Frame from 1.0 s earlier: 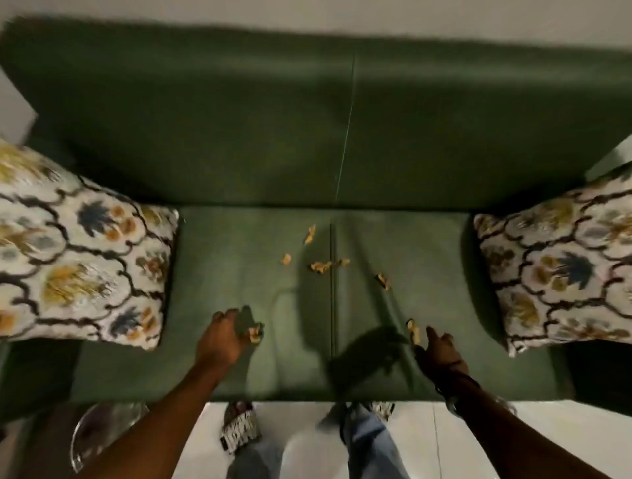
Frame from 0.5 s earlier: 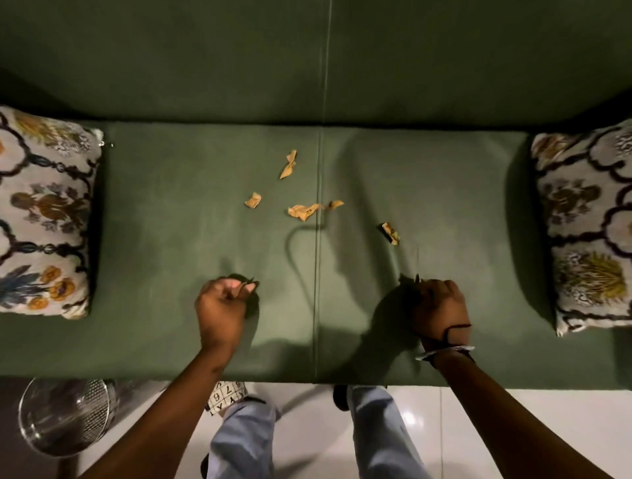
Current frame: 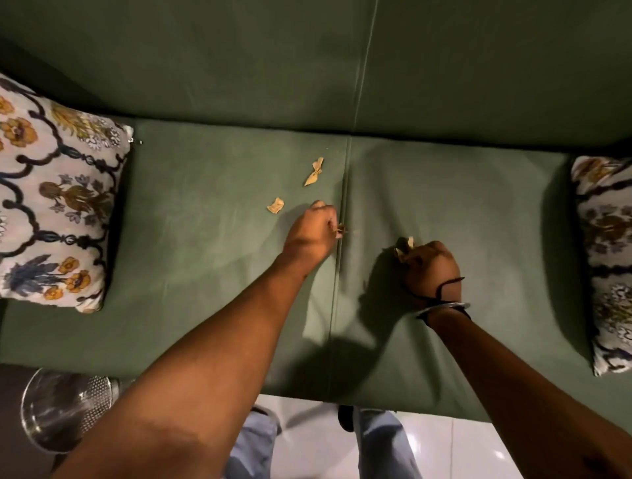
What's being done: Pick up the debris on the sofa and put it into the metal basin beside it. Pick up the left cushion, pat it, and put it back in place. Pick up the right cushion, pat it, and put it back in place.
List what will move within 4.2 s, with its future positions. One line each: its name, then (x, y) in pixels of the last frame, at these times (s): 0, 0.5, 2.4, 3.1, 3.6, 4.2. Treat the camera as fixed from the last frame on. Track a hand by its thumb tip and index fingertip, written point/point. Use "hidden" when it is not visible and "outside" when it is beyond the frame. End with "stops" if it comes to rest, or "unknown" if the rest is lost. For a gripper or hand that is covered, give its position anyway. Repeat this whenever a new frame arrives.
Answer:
yellow and black scrap: (406, 247) (156, 383) hidden hidden hidden hidden
large crumpled orange scrap: (339, 230) (102, 389) hidden hidden hidden hidden
floral patterned cushion: (55, 198) (55, 198) (55, 198) (76, 148) (146, 62) (360, 184)
left hand: (333, 234)/(332, 233) (112, 395)/(91, 404) (8, 415)/(16, 410) outside outside outside
right hand: (408, 257)/(408, 258) (171, 381)/(171, 392) (26, 401)/(41, 382) outside (126, 90)/(205, 70) outside

